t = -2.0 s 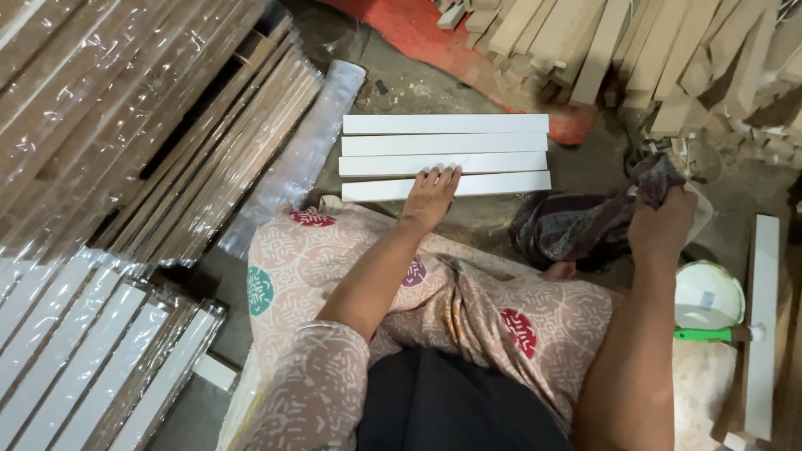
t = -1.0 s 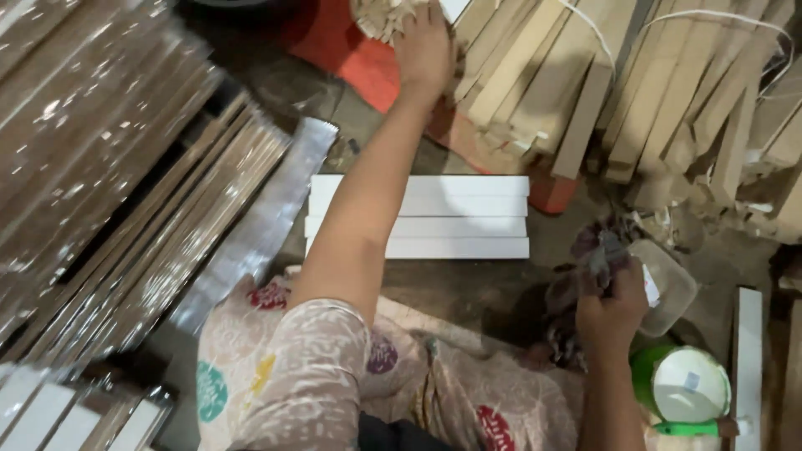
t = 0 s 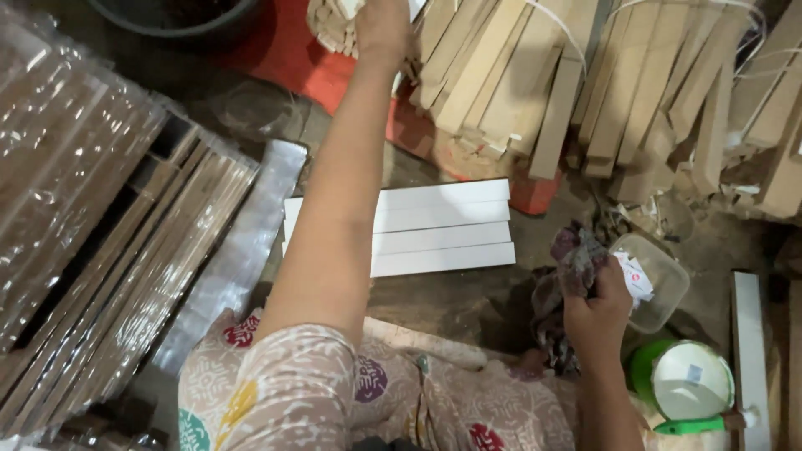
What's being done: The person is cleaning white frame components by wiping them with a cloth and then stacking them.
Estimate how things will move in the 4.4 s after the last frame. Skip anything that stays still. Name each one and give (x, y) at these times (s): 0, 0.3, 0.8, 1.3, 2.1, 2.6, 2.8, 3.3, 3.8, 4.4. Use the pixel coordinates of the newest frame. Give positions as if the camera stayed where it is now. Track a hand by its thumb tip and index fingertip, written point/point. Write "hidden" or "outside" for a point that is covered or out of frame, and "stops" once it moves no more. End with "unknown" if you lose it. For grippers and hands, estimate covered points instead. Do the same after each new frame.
dark purple-grey cloth: (570, 276) (569, 275) (570, 277) (571, 264) (558, 261) (641, 236) (648, 266) (623, 289) (607, 307) (630, 288)
white-faced frame strip: (414, 8) (393, 9) (399, 29) (426, 28) (663, 120) (613, 324) (575, 369) (502, 349) (596, 351) (521, 330)
left hand: (400, 2)/(398, 14) (382, 60)/(361, 21) (355, 43)/(386, 61) (396, 49)/(414, 41) (552, 180)/(563, 195) (539, 413)/(532, 351) outside/(491, 395) (394, 405)/(407, 366) (468, 374)/(466, 381) (394, 363)/(415, 339)
right hand: (565, 272)/(572, 260) (568, 271)/(576, 260) (569, 274)/(578, 258) (576, 264)/(584, 245) (549, 275)/(556, 260) (643, 230)/(652, 221) (688, 242)/(682, 236) (735, 279)/(700, 257) (704, 289)/(652, 265) (784, 316)/(715, 274)

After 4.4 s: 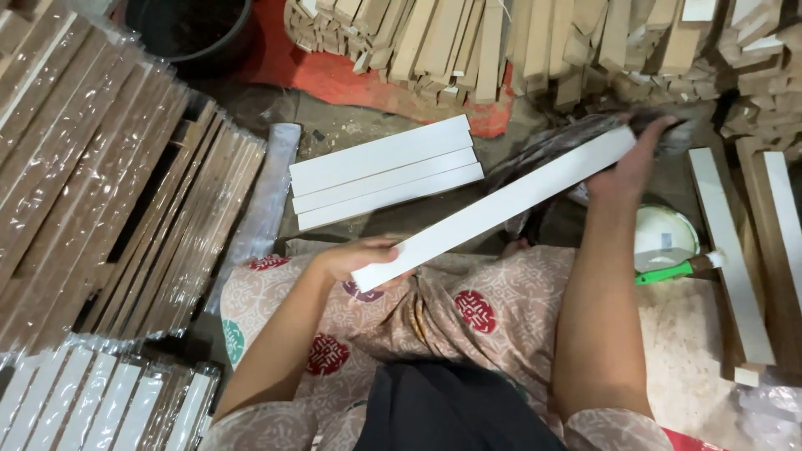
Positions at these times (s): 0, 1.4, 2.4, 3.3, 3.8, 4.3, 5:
dark purple-grey cloth: (570, 148) (515, 162) (528, 193) (553, 194) (547, 182) (512, 177) (496, 158)
white-faced frame strip: (495, 208) (485, 124) (398, 183) (398, 227) (395, 219) stops
left hand: (396, 254)/(414, 246) (481, 89)/(495, 85) (412, 195)/(405, 170) (401, 236)/(401, 213) (399, 229)/(397, 208) (366, 45)/(354, 33) (371, 28)/(353, 14)
right hand: (678, 121)/(630, 116) (508, 170)/(525, 202) (557, 174)/(561, 154) (581, 157)/(595, 153) (560, 160)/(569, 163) (512, 165)/(513, 154) (492, 158)/(495, 157)

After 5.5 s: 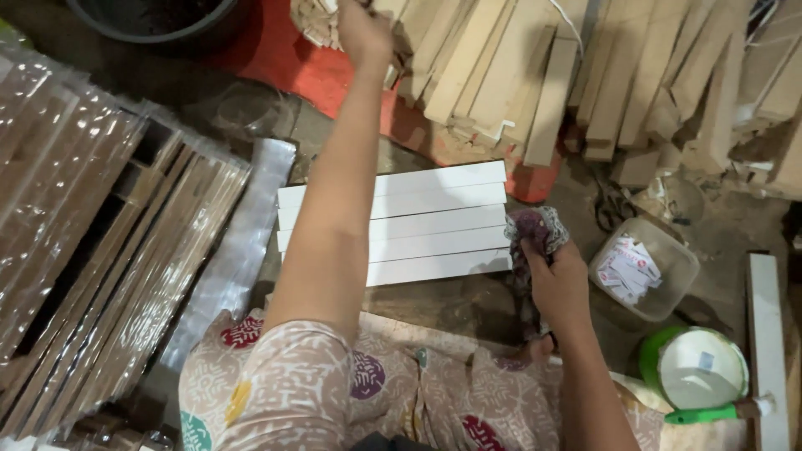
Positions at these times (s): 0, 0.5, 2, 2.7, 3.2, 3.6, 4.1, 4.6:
dark purple-grey cloth: (534, 248) (540, 246) (574, 262) (612, 273) (589, 279) (589, 284) (553, 319) (546, 299)
frame strip with pale wood face: (390, 8) (368, 78) (581, 304) (534, 372) (535, 355) (494, 365) (641, 262) (558, 228)
left hand: (374, 17)/outside (325, 141)/(342, 153) (495, 389)/(502, 361) (427, 399)/(430, 422) (423, 373)/(438, 401) (381, 376)/(392, 407) (524, 307)/(522, 320) (549, 208)/(596, 216)
right hand: (529, 247)/(532, 241) (543, 243)/(545, 234) (641, 216)/(612, 222) (678, 253)/(647, 241) (657, 241)/(636, 235) (728, 277)/(669, 254) (575, 285)/(569, 277) (538, 298)/(543, 284)

